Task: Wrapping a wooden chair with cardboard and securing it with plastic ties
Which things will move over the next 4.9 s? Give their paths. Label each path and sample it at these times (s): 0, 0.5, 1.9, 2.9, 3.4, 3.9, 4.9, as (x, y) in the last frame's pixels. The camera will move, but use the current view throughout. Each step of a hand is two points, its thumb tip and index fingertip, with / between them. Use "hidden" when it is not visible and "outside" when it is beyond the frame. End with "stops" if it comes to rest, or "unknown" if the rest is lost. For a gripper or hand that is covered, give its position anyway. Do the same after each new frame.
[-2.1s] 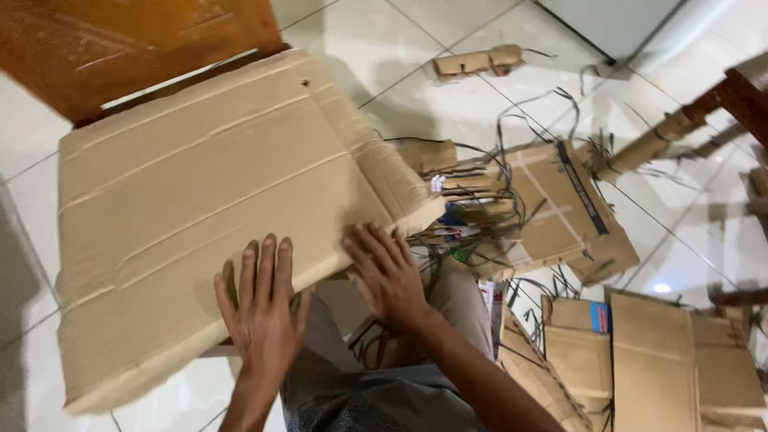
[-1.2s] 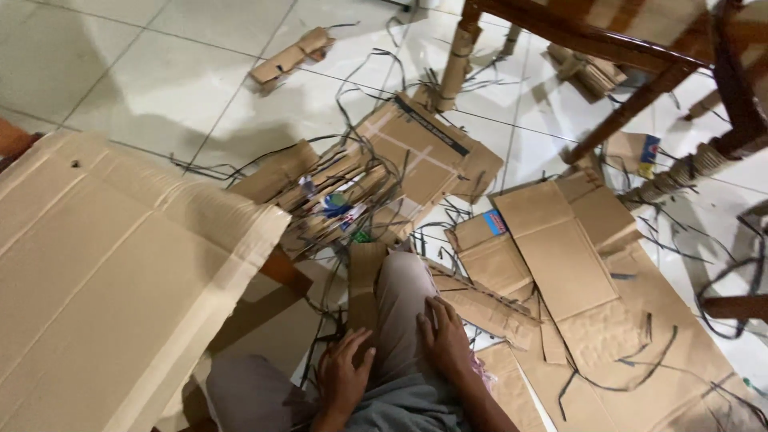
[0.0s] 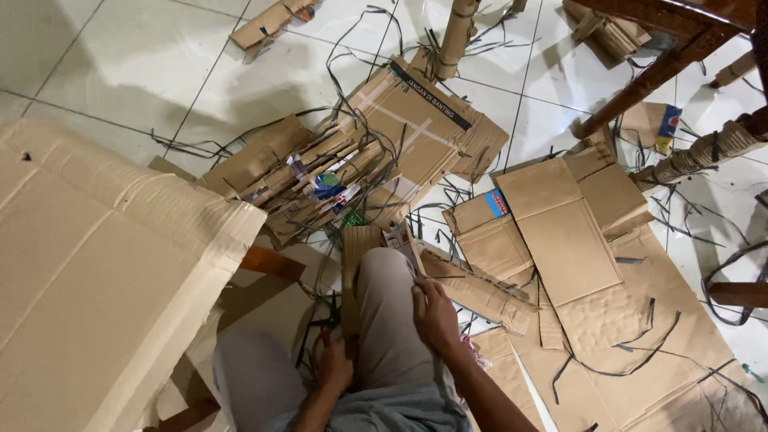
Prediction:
wooden chair: (108, 294) (108, 294) (108, 294) (116, 302) (38, 324) outside outside
large cardboard sheet with folded edges: (84, 282) (84, 282) (84, 282) (42, 272) outside outside outside
small dark cutter knife: hidden hidden (378, 281) hidden hidden hidden outside
folded brown cardboard strip: (356, 276) (356, 276) (316, 301) outside stops
left hand: (339, 360)/(345, 351) (340, 342)/(347, 320) (344, 354)/(333, 331) outside outside outside outside
right hand: (414, 291)/(417, 282) (439, 294)/(445, 277) (374, 265)/(374, 261) (205, 267)/(214, 263) (170, 323)/(168, 313) (148, 407)/(135, 396) outside

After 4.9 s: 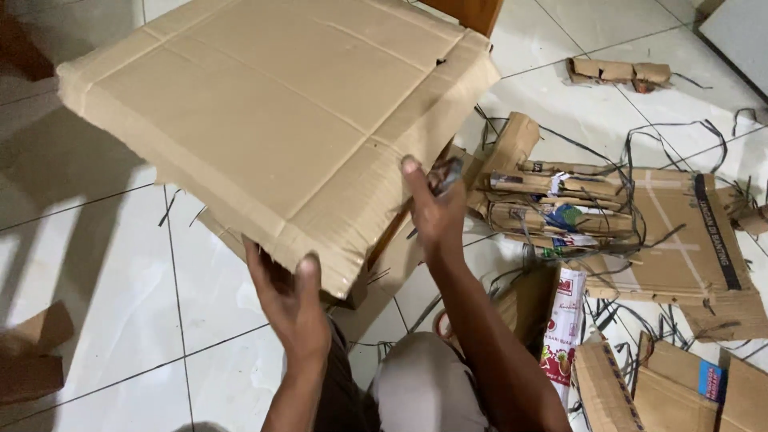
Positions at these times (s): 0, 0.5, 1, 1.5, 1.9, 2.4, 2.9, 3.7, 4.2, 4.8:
wooden chair: (324, 168) (337, 153) (319, 146) (315, 126) (315, 115) (322, 134) (333, 114) stops
large cardboard sheet with folded edges: (276, 126) (228, 81) (284, 60) stops
pink patterned cloth: hidden hidden hidden hidden hidden outside outside (461, 285) (355, 168) (350, 180)
small dark cutter knife: (446, 180) (439, 112) (415, 155) (409, 115) (397, 172) hidden hidden hidden hidden hidden
left hand: (308, 262)/(249, 233) (242, 200)/(210, 203) (356, 246)/(306, 231) (319, 229)/(281, 217) (310, 210)/(273, 200) (321, 242)/(285, 238) (385, 317)/(380, 326) (391, 326)/(393, 319) (356, 210)/(340, 185) (357, 225)/(342, 231)
right hand: (408, 166)/(421, 179) (400, 109)/(421, 127) (396, 88)/(406, 116) (385, 92)/(395, 125) (387, 173)/(382, 192) (437, 310)/(437, 321) (540, 390)/(558, 380) (458, 268)/(461, 252) (354, 159)/(359, 140) (349, 195)/(355, 194)

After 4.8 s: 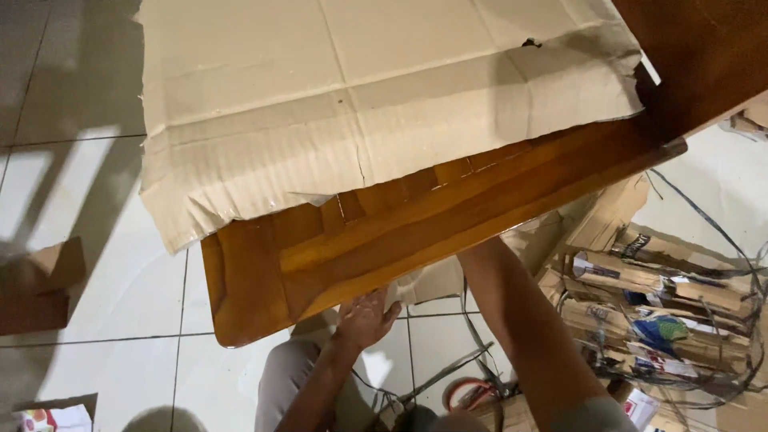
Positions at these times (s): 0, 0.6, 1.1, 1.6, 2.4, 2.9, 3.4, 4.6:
pink patterned cloth: (413, 256) (404, 251) (345, 306) (347, 316) (448, 274) (471, 264) (338, 335) (320, 339)
left hand: (404, 307)/(383, 305) (393, 336)/(381, 289) (314, 341)/(294, 303) (318, 344)/(302, 308) (323, 344)/(316, 307) (322, 343)/(310, 305) (312, 340)/(301, 305) (303, 347)/(295, 309)
right hand: (406, 251)/(413, 248) (416, 257)/(415, 250) (349, 301)/(353, 284) (345, 316)/(348, 304) (453, 270)/(452, 274) (480, 261)/(478, 256) (343, 322)/(342, 322) (329, 341)/(326, 334)

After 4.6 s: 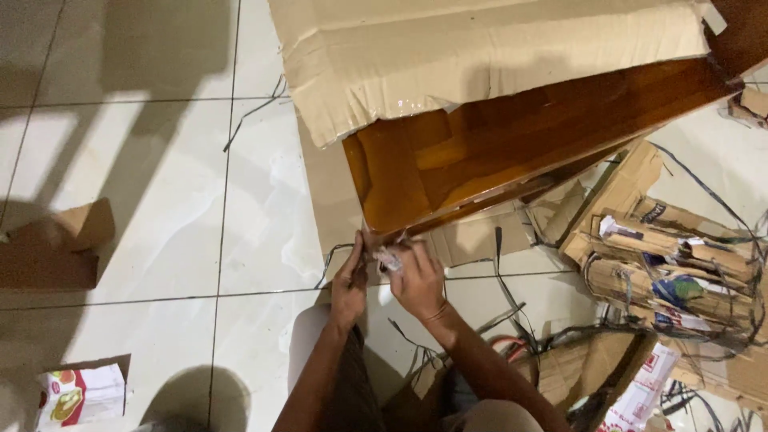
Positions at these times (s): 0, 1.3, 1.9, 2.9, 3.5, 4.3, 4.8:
pink patterned cloth: (389, 258) (387, 266) (364, 266) (401, 257) (391, 256) (378, 253) (372, 271)
left hand: (366, 273)/(360, 236) (356, 268)/(353, 237) (346, 259)/(354, 244) (404, 251)/(373, 220) (361, 238)/(346, 204) (361, 259)/(348, 237) (361, 275)/(353, 262)
right hand: (396, 261)/(393, 255) (386, 265)/(389, 260) (370, 272)/(366, 272) (424, 303)/(412, 296) (423, 318)/(415, 316) (427, 325)/(421, 320) (428, 336)/(424, 336)

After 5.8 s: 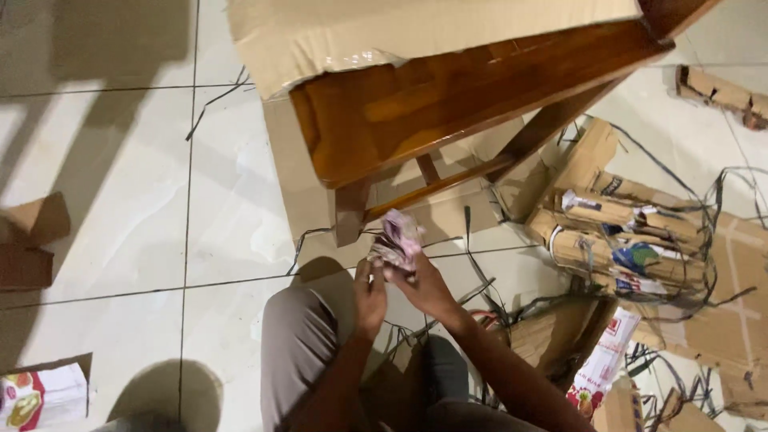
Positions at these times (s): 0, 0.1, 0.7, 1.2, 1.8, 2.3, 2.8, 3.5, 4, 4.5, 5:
pink patterned cloth: (397, 238) (393, 237) (477, 193) (499, 178) (495, 165) (516, 156) (542, 145) (655, 133) (566, 170) (519, 204) (529, 193)
left hand: (376, 265)/(383, 262) (365, 260)/(367, 250) (415, 259)/(413, 236) (426, 212)/(418, 207) (433, 199)/(422, 200) (427, 217)/(415, 207) (437, 213)/(420, 200) (446, 214)/(430, 205) (440, 217)/(428, 206) (443, 217)/(429, 206) (447, 214)/(432, 206)
right hand: (395, 275)/(405, 266) (392, 249)/(406, 249) (464, 209)/(475, 193) (512, 193)/(511, 171) (490, 190)/(499, 166) (427, 165)/(431, 155) (559, 157)/(546, 142) (625, 139)/(648, 140) (549, 175)/(567, 160) (508, 209)/(510, 214) (516, 202)/(516, 213)

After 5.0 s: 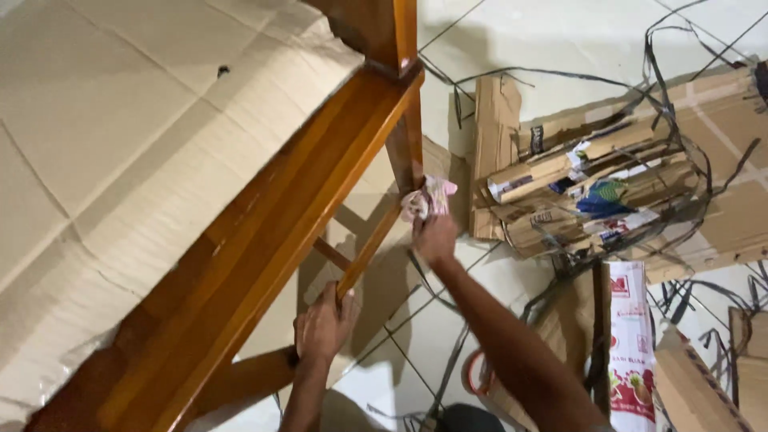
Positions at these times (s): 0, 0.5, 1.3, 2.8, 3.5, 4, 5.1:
pink patterned cloth: (427, 199) (380, 176) (363, 196) (415, 211) (413, 210) (432, 185) (304, 305)
left hand: (349, 295)/(336, 288) (347, 295)/(335, 291) (345, 296)/(332, 288) (345, 302)/(332, 290) (342, 297)/(330, 287) (336, 303)/(327, 287) (177, 414)/(132, 395)
right hand: (420, 217)/(429, 224) (398, 181)/(397, 179) (381, 194)/(383, 190) (410, 222)/(418, 207) (408, 222)/(425, 203) (425, 210)/(440, 180) (270, 325)/(282, 290)

